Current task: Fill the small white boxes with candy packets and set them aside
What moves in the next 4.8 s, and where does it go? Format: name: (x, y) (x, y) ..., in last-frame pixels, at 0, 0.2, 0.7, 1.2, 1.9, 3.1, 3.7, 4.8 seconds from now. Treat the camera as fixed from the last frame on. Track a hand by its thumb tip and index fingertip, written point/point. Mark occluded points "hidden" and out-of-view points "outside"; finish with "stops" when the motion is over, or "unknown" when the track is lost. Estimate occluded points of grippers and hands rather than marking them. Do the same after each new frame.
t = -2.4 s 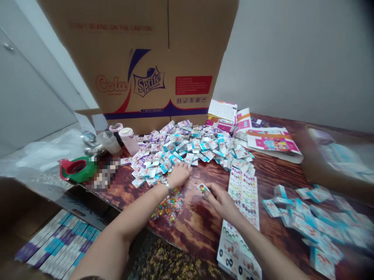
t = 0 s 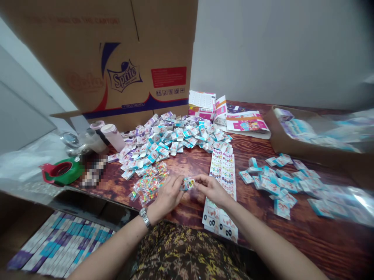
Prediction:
small white and blue box: (183, 185) (186, 185) (187, 185) (191, 183) (190, 184) (195, 184) (246, 177) (246, 177)
small sticker sheet: hidden hidden hidden hidden hidden hidden (230, 177) (229, 185)
left hand: (181, 190)/(187, 177) (185, 190)/(190, 177) (184, 189)/(190, 176) (187, 190)/(193, 182) (187, 189)/(193, 176) (194, 187)/(196, 170) (198, 198)/(202, 186) (202, 202)/(205, 192)
right hand: (193, 184)/(191, 183) (191, 183)/(190, 181) (191, 182)/(190, 181) (193, 181)/(193, 176) (194, 180)/(192, 178) (199, 185)/(196, 174) (243, 181)/(242, 164) (227, 191)/(225, 175)

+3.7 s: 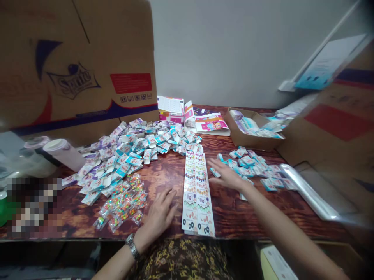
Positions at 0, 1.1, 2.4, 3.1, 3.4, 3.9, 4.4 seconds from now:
small sticker sheet: (202, 176) (202, 183) (175, 192) (167, 197) (166, 203) (169, 189) (160, 178)
left hand: (174, 205)/(176, 191) (178, 208)/(180, 196) (175, 193)/(178, 186) (169, 198)/(170, 191) (160, 205)/(164, 206) (151, 192)/(152, 185) (156, 196)/(156, 182)
right hand: (213, 177)/(210, 162) (202, 190)/(198, 175) (178, 191)/(174, 183) (175, 195)/(168, 194) (169, 204)/(165, 201) (170, 189)/(167, 188) (161, 179)/(159, 179)

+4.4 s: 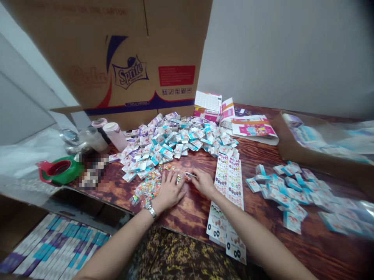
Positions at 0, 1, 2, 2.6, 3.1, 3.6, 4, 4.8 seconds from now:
small sticker sheet: (191, 175) (183, 176) (199, 174) (199, 180) (204, 185) (205, 189) (202, 186) hidden
colorful candy packet: (180, 180) (175, 181) (197, 175) (197, 180) (200, 185) (203, 190) (201, 187) hidden
small white and blue box: hidden hidden (175, 151) (193, 176) (195, 183) (193, 187) (198, 188) (202, 186)
left hand: (185, 191)/(186, 178) (180, 190)/(179, 184) (173, 157)/(176, 145) (192, 180)/(195, 167) (195, 188)/(195, 177) (191, 192)/(197, 180) (189, 192)/(201, 181) (196, 193)/(203, 184)
right hand: (191, 176)/(189, 176) (186, 180)/(184, 179) (199, 175)/(197, 178) (198, 179)/(200, 183) (201, 184)/(205, 182) (205, 192)/(200, 185) (202, 189)/(203, 183) (206, 188)/(204, 178)

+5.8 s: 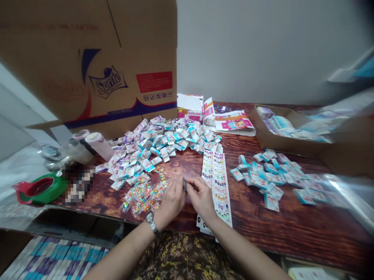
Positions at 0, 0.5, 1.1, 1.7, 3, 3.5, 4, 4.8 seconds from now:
small white and blue box: (185, 185) (245, 167) hidden hidden hidden hidden hidden hidden
small sticker sheet: hidden (220, 179) (222, 183) (221, 186) (191, 193) (180, 182) (173, 176) (173, 175)
left hand: (181, 190)/(184, 174) (194, 196)/(192, 176) (199, 199)/(202, 186) (202, 199)/(203, 183) (188, 193)/(189, 190) (168, 185)/(168, 178) (177, 193)/(177, 182) (171, 187)/(172, 179)
right hand: (188, 184)/(184, 180) (239, 171)/(235, 165) (222, 186)/(217, 176) (221, 187)/(215, 182) (195, 182)/(193, 183) (182, 183)/(184, 187) (178, 177)/(177, 178) (176, 178)/(174, 179)

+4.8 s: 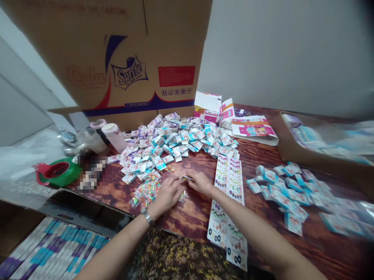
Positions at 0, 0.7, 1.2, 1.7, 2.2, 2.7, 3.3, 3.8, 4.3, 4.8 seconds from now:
small sticker sheet: (186, 177) (190, 180) (194, 174) (199, 175) (201, 182) (203, 183) (202, 185) hidden hidden hidden
colorful candy packet: (183, 180) (189, 180) (192, 174) (193, 175) (199, 178) (204, 183) (202, 185) hidden hidden hidden
small white and blue box: (159, 163) (159, 163) (158, 157) (184, 178) (192, 184) (197, 186) (200, 188) (204, 186) stops
left hand: (184, 189)/(185, 181) (177, 172)/(179, 174) (168, 163)/(169, 158) (183, 172)/(188, 178) (194, 173)/(191, 181) (198, 177)/(198, 177) (197, 191)/(201, 180) (198, 193)/(205, 179) (200, 192)/(206, 182) (200, 192)/(204, 179)
right hand: (188, 180)/(185, 181) (190, 180)/(188, 183) (194, 175)/(192, 177) (196, 175)/(194, 176) (199, 186)/(198, 185) (205, 184)/(201, 179) (202, 184)/(202, 183) (204, 185)/(204, 178) (212, 187)/(207, 184) (207, 185)/(204, 180)

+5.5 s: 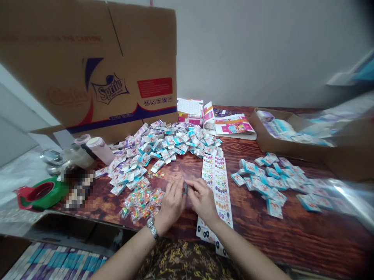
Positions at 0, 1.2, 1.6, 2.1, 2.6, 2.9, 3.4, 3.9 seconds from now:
small sticker sheet: hidden (222, 190) (222, 195) (222, 195) (212, 190) (197, 195) (198, 199) (191, 197)
left hand: (183, 192)/(186, 177) (197, 206)/(201, 194) (200, 205)/(203, 194) (203, 204)/(205, 193) (207, 199)/(209, 192) (197, 190)/(197, 193) (194, 192)/(197, 187) (186, 196)/(189, 194)
right hand: (190, 187)/(183, 182) (221, 197)/(217, 180) (221, 199)/(217, 187) (221, 193)/(216, 188) (222, 179)/(213, 176) (205, 203)/(199, 203) (198, 192)/(195, 190) (196, 183)/(192, 191)

